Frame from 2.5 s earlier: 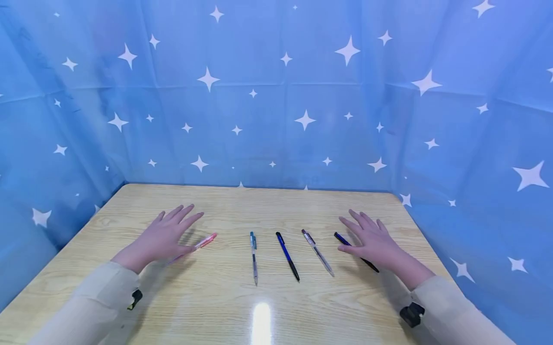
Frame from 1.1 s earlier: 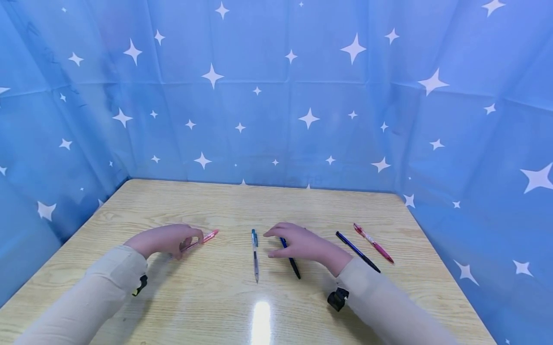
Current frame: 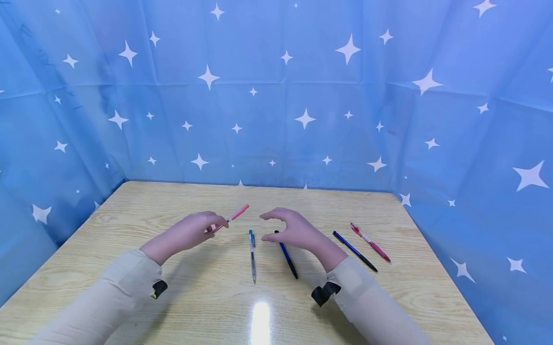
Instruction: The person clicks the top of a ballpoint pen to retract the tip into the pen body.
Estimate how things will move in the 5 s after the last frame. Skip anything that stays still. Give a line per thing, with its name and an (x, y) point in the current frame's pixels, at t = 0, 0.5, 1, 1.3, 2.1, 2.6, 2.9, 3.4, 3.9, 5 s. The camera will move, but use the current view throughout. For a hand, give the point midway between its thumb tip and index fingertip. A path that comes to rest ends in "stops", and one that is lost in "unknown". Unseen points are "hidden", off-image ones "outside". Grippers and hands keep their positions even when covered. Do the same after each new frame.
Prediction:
light pink pen: (228, 221) (243, 214) (254, 211) (255, 209) (257, 214) (257, 209) (246, 209) (219, 218) (206, 232) hidden
left hand: (227, 233) (244, 227) (255, 228) (259, 228) (263, 231) (261, 229) (249, 229) (223, 233) (209, 244) (222, 245)
right hand: (267, 227) (269, 210) (270, 200) (268, 195) (267, 196) (267, 193) (256, 197) (242, 224) (240, 250) (256, 249)

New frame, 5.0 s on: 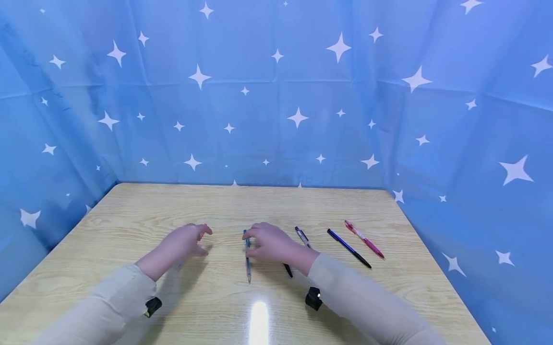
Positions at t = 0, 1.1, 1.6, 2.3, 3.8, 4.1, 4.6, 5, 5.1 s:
clear pen with light blue top: (247, 256) (247, 256) (244, 253) (244, 242) (256, 221) (256, 222) (263, 221) (267, 217) (265, 216)
left hand: (216, 246) (261, 259) (257, 263) (257, 250) (272, 227) (272, 228) (274, 228) (273, 222) (269, 220)
right hand: (250, 249) (289, 251) (289, 250) (279, 229) (274, 187) stops

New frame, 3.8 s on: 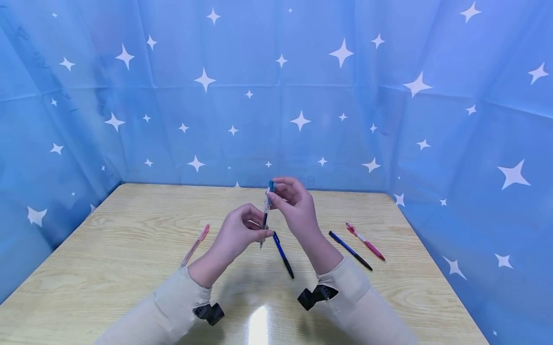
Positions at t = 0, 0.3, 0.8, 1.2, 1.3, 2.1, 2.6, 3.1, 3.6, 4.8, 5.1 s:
clear pen with light blue top: (266, 215) (267, 215) (271, 216) (273, 212) (270, 212) (232, 220) (226, 236) (224, 241) (231, 230) stops
left hand: (275, 227) (275, 228) (277, 228) (276, 222) (272, 220) (236, 233) (229, 247) (225, 255) (231, 243) (265, 251) (265, 254)
right hand: (278, 187) (280, 189) (281, 191) (281, 189) (279, 188) (263, 218) (261, 235) (260, 241) (267, 237) (284, 261) (285, 261)

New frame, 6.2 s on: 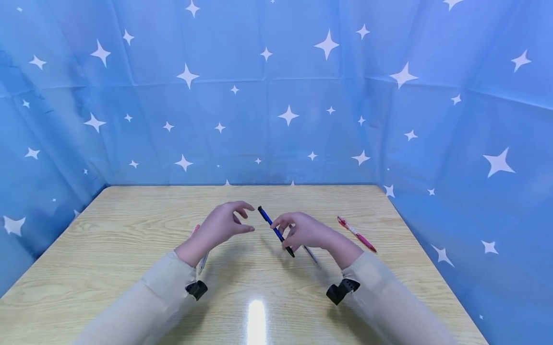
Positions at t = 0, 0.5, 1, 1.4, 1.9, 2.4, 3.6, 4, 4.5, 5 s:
dark blue pen with black grip: (276, 231) (264, 217) (253, 208) (253, 209) (256, 211) (261, 210) (268, 246) (273, 251) stops
left hand: (261, 220) (264, 196) (263, 185) (261, 184) (262, 189) (264, 188) (255, 243) (266, 239) (293, 238) (300, 239)
right hand: (282, 238) (274, 226) (264, 221) (262, 220) (263, 223) (268, 223) (277, 258) (288, 250) (311, 253) (310, 258)

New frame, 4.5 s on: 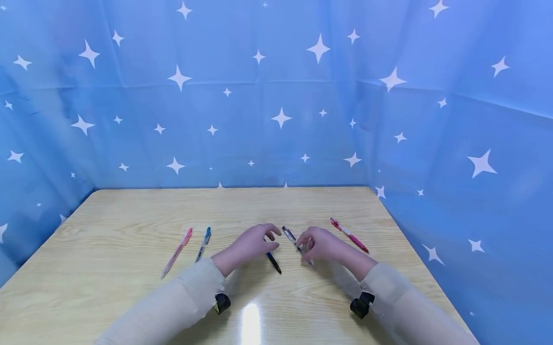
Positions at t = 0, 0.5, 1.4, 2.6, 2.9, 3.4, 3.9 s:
clear pen with dark purple top: (297, 246) (300, 247) (288, 224) (274, 205) (273, 211) (274, 217) (284, 218)
left hand: (287, 240) (293, 241) (280, 206) (281, 183) (279, 189) (281, 198) (290, 200)
right hand: (305, 254) (304, 259) (295, 235) (282, 224) (281, 229) (282, 235) (292, 237)

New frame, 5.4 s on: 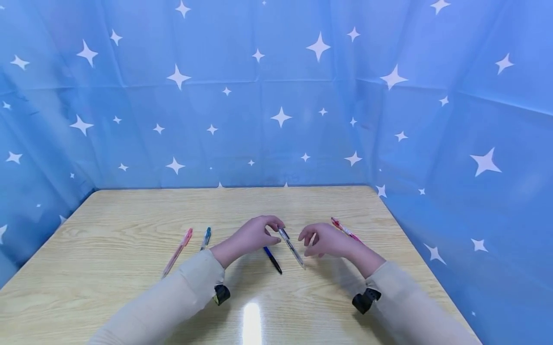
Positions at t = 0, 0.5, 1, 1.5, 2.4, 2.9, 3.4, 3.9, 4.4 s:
dark blue pen with black grip: (343, 250) (343, 250) (339, 245) (334, 251) (293, 221) (288, 206) (289, 208) (298, 211) (313, 215)
left hand: (289, 235) (308, 235) (313, 237) (307, 236) (300, 198) (299, 181) (298, 185) (303, 189) (305, 197)
right hand: (308, 249) (336, 248) (345, 256) (341, 261) (306, 231) (300, 222) (299, 225) (304, 228) (317, 231)

